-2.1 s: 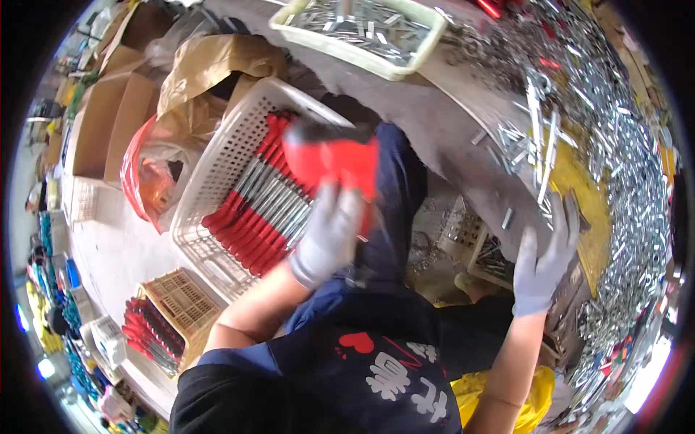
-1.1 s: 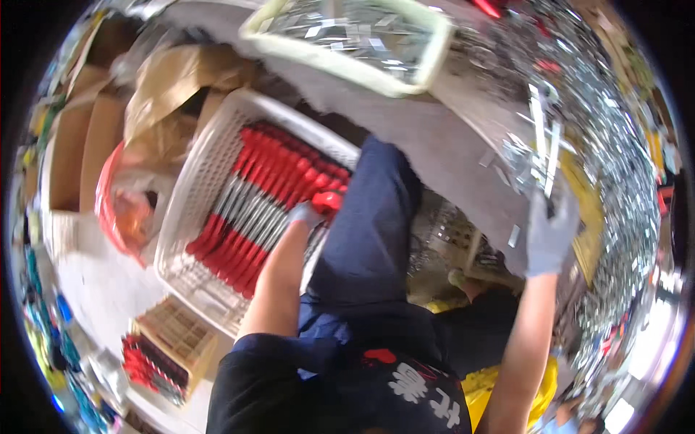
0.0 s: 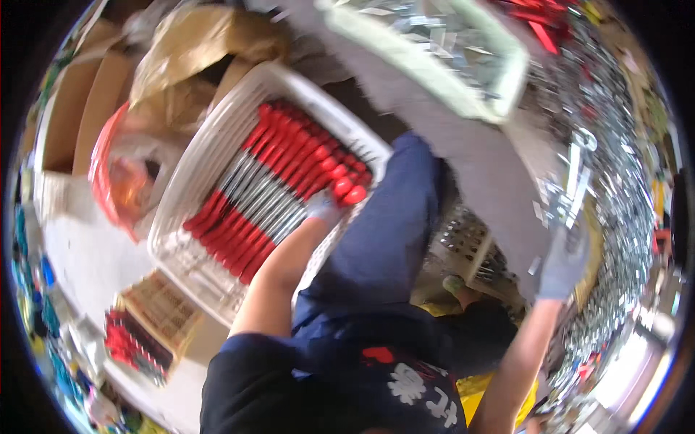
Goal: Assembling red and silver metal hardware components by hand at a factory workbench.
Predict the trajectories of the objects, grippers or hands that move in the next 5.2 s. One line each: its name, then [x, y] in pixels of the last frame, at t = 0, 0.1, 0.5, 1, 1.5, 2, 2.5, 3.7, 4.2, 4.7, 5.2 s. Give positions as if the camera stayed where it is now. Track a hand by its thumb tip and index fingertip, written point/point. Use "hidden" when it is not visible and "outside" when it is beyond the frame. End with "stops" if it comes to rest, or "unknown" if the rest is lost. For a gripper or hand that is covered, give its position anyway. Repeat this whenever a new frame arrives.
long slotted silver rod: [579, 197] [574, 196] [593, 240] [593, 272] [590, 262] [586, 279] [510, 360] [449, 289] [446, 254] [469, 303] [533, 236]
silver metal sleeve: hidden hidden hidden hidden [563, 153] [580, 178] [446, 301] [413, 239] [361, 178] [436, 261] [488, 198]
left hand: [352, 205]/[331, 187] [337, 202]/[325, 183] [538, 225]/[569, 205] [598, 202]/[600, 174] [580, 222]/[593, 199] [609, 244]/[623, 235] [489, 328]/[506, 322] [511, 273]/[500, 286] [467, 216]/[495, 245] [502, 299]/[519, 305] [538, 329]/[550, 292]
right hand: [565, 227]/[578, 215] [559, 223]/[574, 209] [590, 275]/[587, 257] [584, 294]/[580, 278] [584, 288]/[580, 273] [578, 312]/[577, 298] [522, 373]/[545, 356] [547, 241]/[551, 230] [547, 316]/[546, 296] [516, 334]/[508, 316] [516, 390]/[519, 362]

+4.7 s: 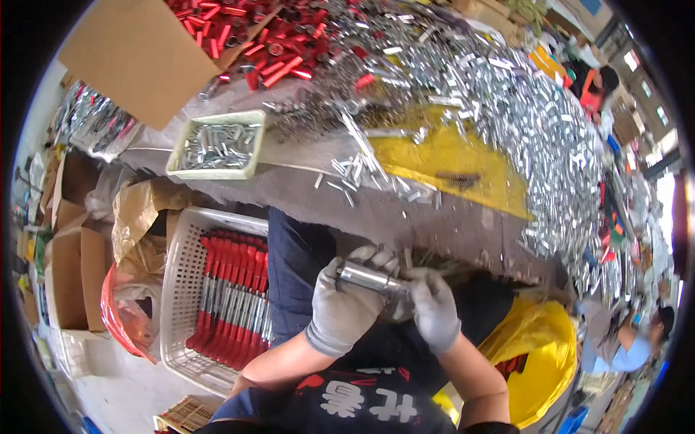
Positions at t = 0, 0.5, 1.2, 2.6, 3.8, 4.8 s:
long slotted silver rod: [393, 288] [448, 233] hidden hidden [433, 192] [433, 192]
silver metal sleeve: [362, 277] [402, 225] hidden hidden [403, 194] [403, 194]
left hand: [333, 258]/[366, 254] [410, 259]/[408, 224] [256, 271]/[255, 248] [308, 422]/[312, 422] [362, 324]/[366, 323] [258, 408]/[268, 411]
right hand: [417, 280]/[405, 272] [485, 328]/[472, 302] outside [411, 410]/[413, 412] [409, 416]/[406, 417] [467, 347]/[455, 361]

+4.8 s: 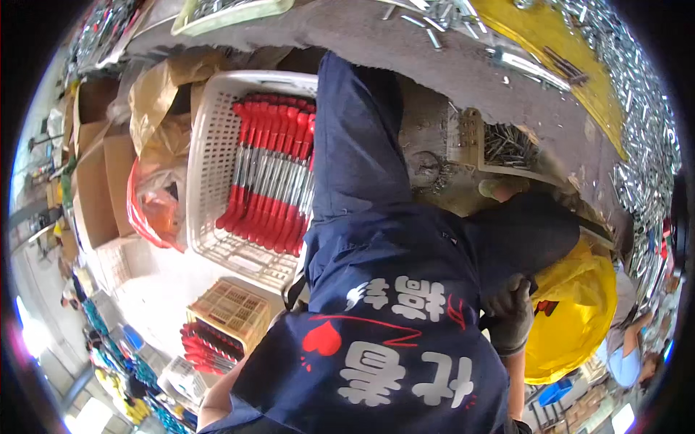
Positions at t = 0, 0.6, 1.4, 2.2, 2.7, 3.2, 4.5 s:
left hand: [284, 294]/[295, 297] [302, 304]/[317, 306] [352, 249]/[356, 241] [405, 252]/[425, 217] [411, 262]/[439, 239] [427, 264]/[454, 228] [436, 285]/[454, 229]
right hand: [531, 281]/[513, 292] [513, 269]/[493, 283] [531, 245]/[499, 244] [439, 286]/[443, 261] [455, 288]/[454, 265] [443, 281]/[443, 259] [461, 277]/[456, 248]

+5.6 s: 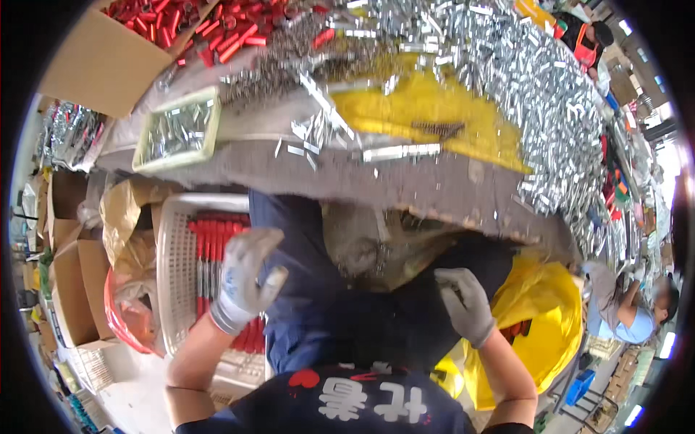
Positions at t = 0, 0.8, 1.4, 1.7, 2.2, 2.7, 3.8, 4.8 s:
left hand: [286, 271]/[277, 236] [267, 223]/[270, 192] [298, 48]/[302, 41] outside outside [435, 1]/[433, 2] outside outside
right hand: [445, 290]/[441, 275] [380, 40]/[384, 27] [473, 3]/outside [468, 7]/[484, 3] [521, 23]/[518, 21] [490, 13]/[506, 15] outside [420, 5]/[430, 14]

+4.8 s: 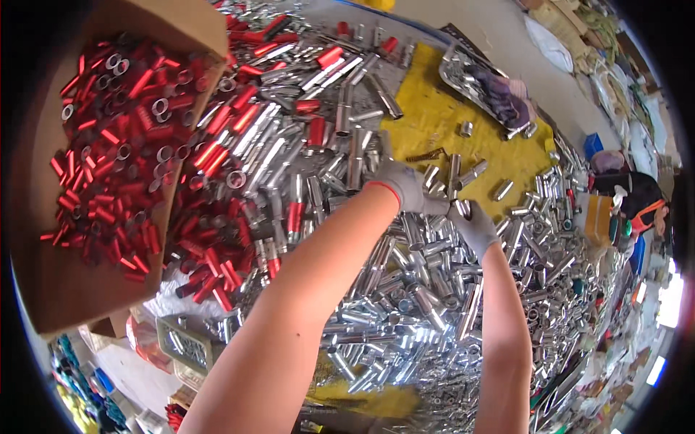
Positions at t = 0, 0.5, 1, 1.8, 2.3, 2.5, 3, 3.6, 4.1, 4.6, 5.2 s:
handful of red and silver tubes: hidden hidden [262, 93] [280, 175] [346, 282] [343, 312] hidden hidden hidden hidden hidden
handful of red and silver tubes: hidden hidden hidden [323, 112] [323, 112] [323, 112] [352, 121] [419, 261] hidden hidden hidden
handful of silver tubes: hidden hidden hidden hidden hidden hidden hidden [468, 193] [468, 193] [448, 198] [451, 373]
left hand: [445, 211]/[421, 169] [321, 262]/[320, 216] [255, 104]/[220, 82] [277, 191]/[262, 148] [351, 284]/[361, 239] [333, 290]/[347, 257] [347, 114]/[327, 91] [412, 280]/[406, 233] [448, 189]/[425, 162] [466, 201]/[435, 190] [435, 386]/[441, 350]
right hand: [451, 212]/[464, 209] [388, 299]/[402, 263] [253, 72]/[265, 60] [268, 161]/[288, 151] [340, 280]/[362, 280] [366, 316]/[375, 288] [369, 112]/[380, 81] [401, 263]/[424, 217] [488, 204]/[508, 189] [448, 189]/[454, 178] [434, 359]/[445, 339]

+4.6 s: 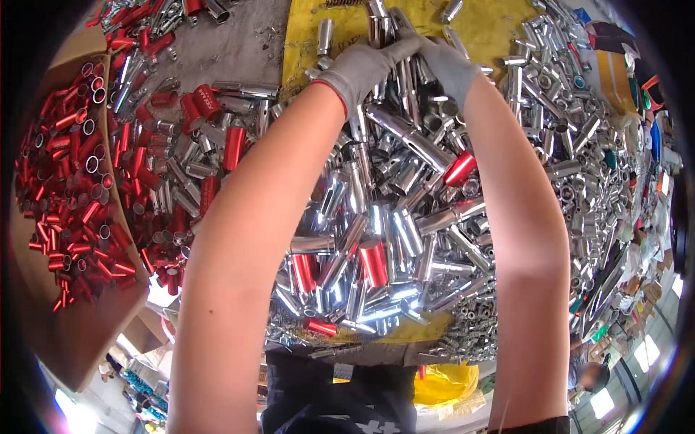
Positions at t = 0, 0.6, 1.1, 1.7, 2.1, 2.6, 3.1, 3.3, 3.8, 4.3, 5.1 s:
handful of silver tubes: [389, 49] [462, 299] hidden hidden hidden hidden hidden hidden hidden hidden hidden
short silver rod: hidden hidden hidden hidden [395, 366] [418, 328] [426, 325] [413, 335] [406, 361] [330, 384] hidden
silver metal tube: hidden hidden hidden hidden hidden hidden hidden [296, 289] [279, 383] [322, 373] [326, 371]
left hand: [422, 51]/[382, 55] [449, 312]/[448, 259] [421, 303]/[433, 293] [411, 348]/[422, 333] [328, 361]/[327, 354] [330, 357]/[333, 357] [269, 335]/[270, 336] [287, 289]/[290, 281] [286, 384]/[278, 380] [330, 378]/[328, 372] [325, 375]/[334, 367]
right hand: [399, 48]/[406, 38] [441, 275]/[452, 242] [518, 336]/[529, 331] [516, 355]/[524, 350] [405, 362]/[411, 354] [419, 338]/[424, 332] [426, 334]/[432, 328] [415, 341]/[420, 336] [401, 364]/[404, 363] [337, 387]/[333, 384] [377, 318]/[395, 308]

